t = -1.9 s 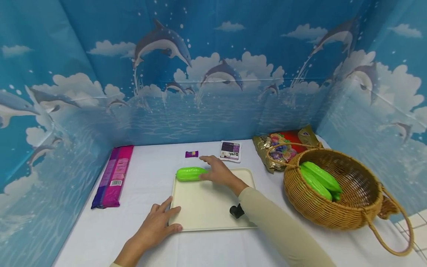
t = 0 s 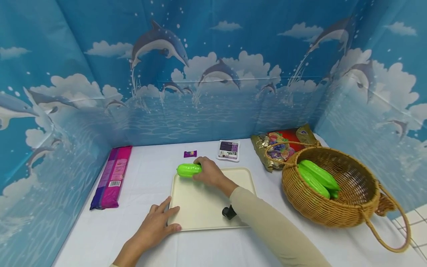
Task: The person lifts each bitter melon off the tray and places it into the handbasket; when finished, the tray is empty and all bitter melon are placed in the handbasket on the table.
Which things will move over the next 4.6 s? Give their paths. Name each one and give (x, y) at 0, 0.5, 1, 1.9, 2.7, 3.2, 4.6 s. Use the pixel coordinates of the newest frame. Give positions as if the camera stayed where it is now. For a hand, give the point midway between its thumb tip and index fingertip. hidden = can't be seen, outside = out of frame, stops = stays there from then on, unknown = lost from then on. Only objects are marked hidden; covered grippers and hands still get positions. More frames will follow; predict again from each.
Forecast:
green bitter melon: (192, 171) (202, 167) (222, 169) (277, 155) (328, 145) (333, 157) (338, 174)
right hand: (201, 171) (208, 168) (227, 170) (281, 155) (328, 141) (333, 153) unknown

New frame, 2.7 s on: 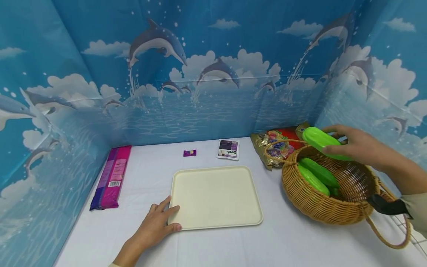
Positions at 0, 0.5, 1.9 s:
green bitter melon: (328, 144) (333, 156) (338, 173)
right hand: (327, 140) (333, 152) unknown

